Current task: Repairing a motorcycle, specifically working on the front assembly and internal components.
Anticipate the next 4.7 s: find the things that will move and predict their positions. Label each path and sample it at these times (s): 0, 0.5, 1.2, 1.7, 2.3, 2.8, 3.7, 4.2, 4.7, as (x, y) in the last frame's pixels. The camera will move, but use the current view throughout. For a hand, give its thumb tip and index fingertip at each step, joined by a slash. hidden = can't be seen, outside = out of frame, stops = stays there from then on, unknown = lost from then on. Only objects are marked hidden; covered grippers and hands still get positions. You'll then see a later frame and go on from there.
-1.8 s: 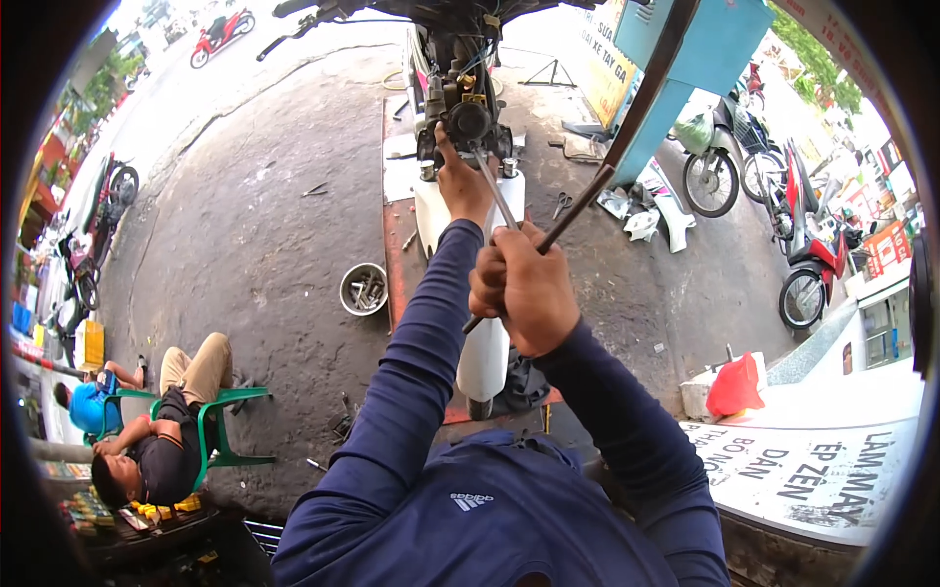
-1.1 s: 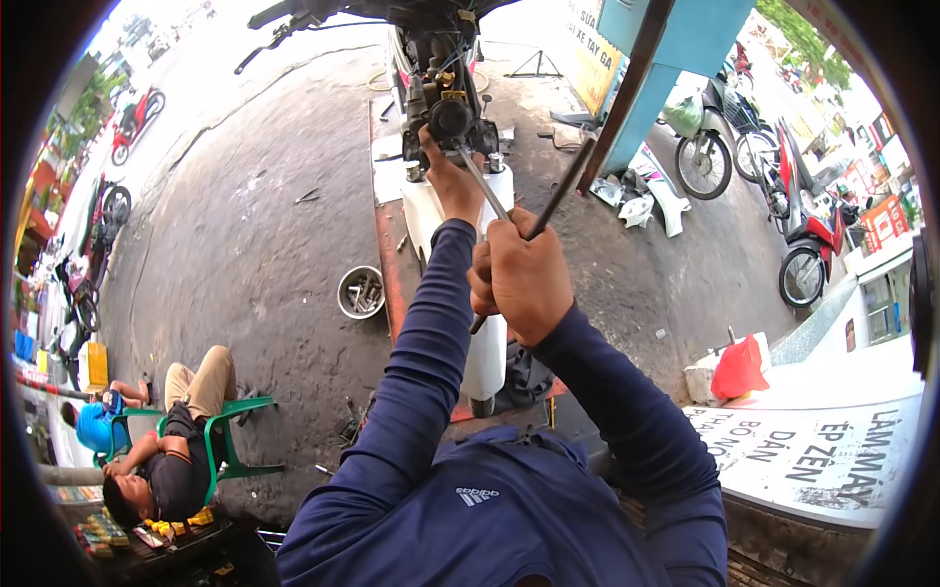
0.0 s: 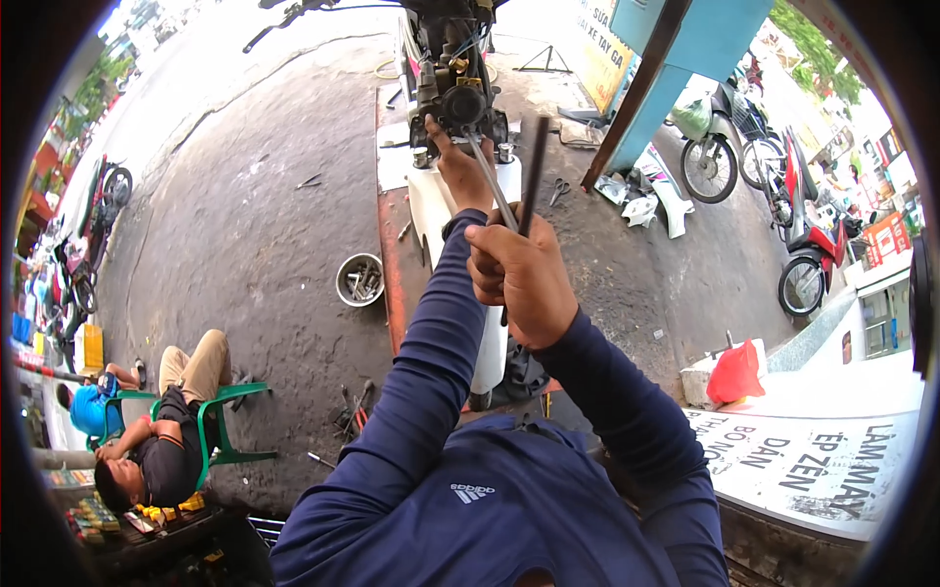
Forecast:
T-handle socket wrench: (510, 217) (512, 217) (512, 212) (500, 229) (509, 205) (500, 222) (624, 325) (695, 336) (639, 252)
left hand: (486, 145)/(424, 119) (470, 167)/(433, 95) (459, 154)/(477, 85) (460, 158)/(475, 84) (486, 296)/(494, 271) (446, 260)/(456, 283) (471, 293)/(475, 288) (454, 150)/(433, 166) (626, 264)/(603, 244)
right hand: (475, 228)/(490, 240) (478, 221)/(503, 235) (480, 216)/(504, 234) (466, 211)/(485, 239) (505, 257)/(517, 238) (511, 255)/(502, 235) (634, 314)/(627, 295) (696, 344)/(698, 348) (645, 242)/(647, 252)

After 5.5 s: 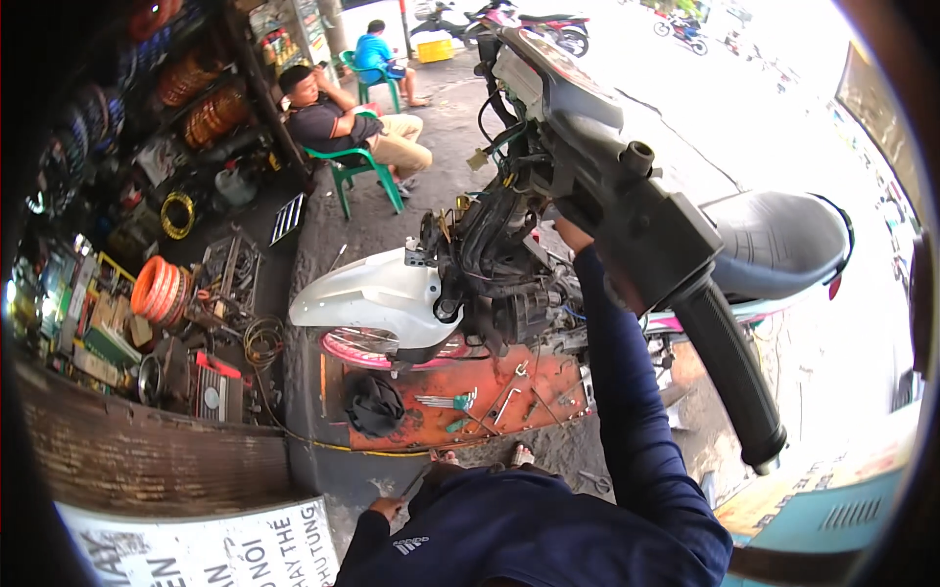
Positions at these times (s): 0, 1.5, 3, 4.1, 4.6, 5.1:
T-handle socket wrench: (410, 489) (398, 478) (408, 455) (375, 463) (369, 466) (396, 419)
left hand: (408, 498)/(401, 510) (398, 486)/(388, 495) (395, 470)/(389, 472) (360, 474)/(355, 475) (364, 476)/(356, 482) (374, 430)/(376, 426)
right hand: (576, 208)/(580, 194) (693, 293)/(728, 236) (730, 284)/(768, 279) (588, 226)/(580, 237) (565, 212)/(566, 205) (531, 463)/(547, 465)

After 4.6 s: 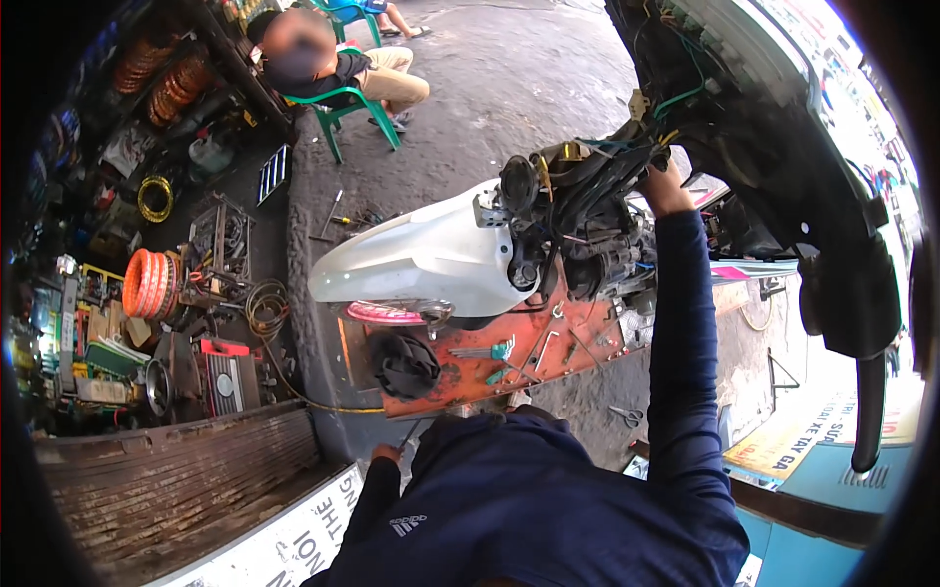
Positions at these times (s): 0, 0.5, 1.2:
T-handle socket wrench: (410, 433) (428, 376) hidden
left hand: (406, 445)/(398, 452) (407, 392)/(408, 387) (534, 229)/(535, 185)
right hand: (631, 154)/(629, 145) (586, 416)/(600, 415) (509, 453)/(519, 454)

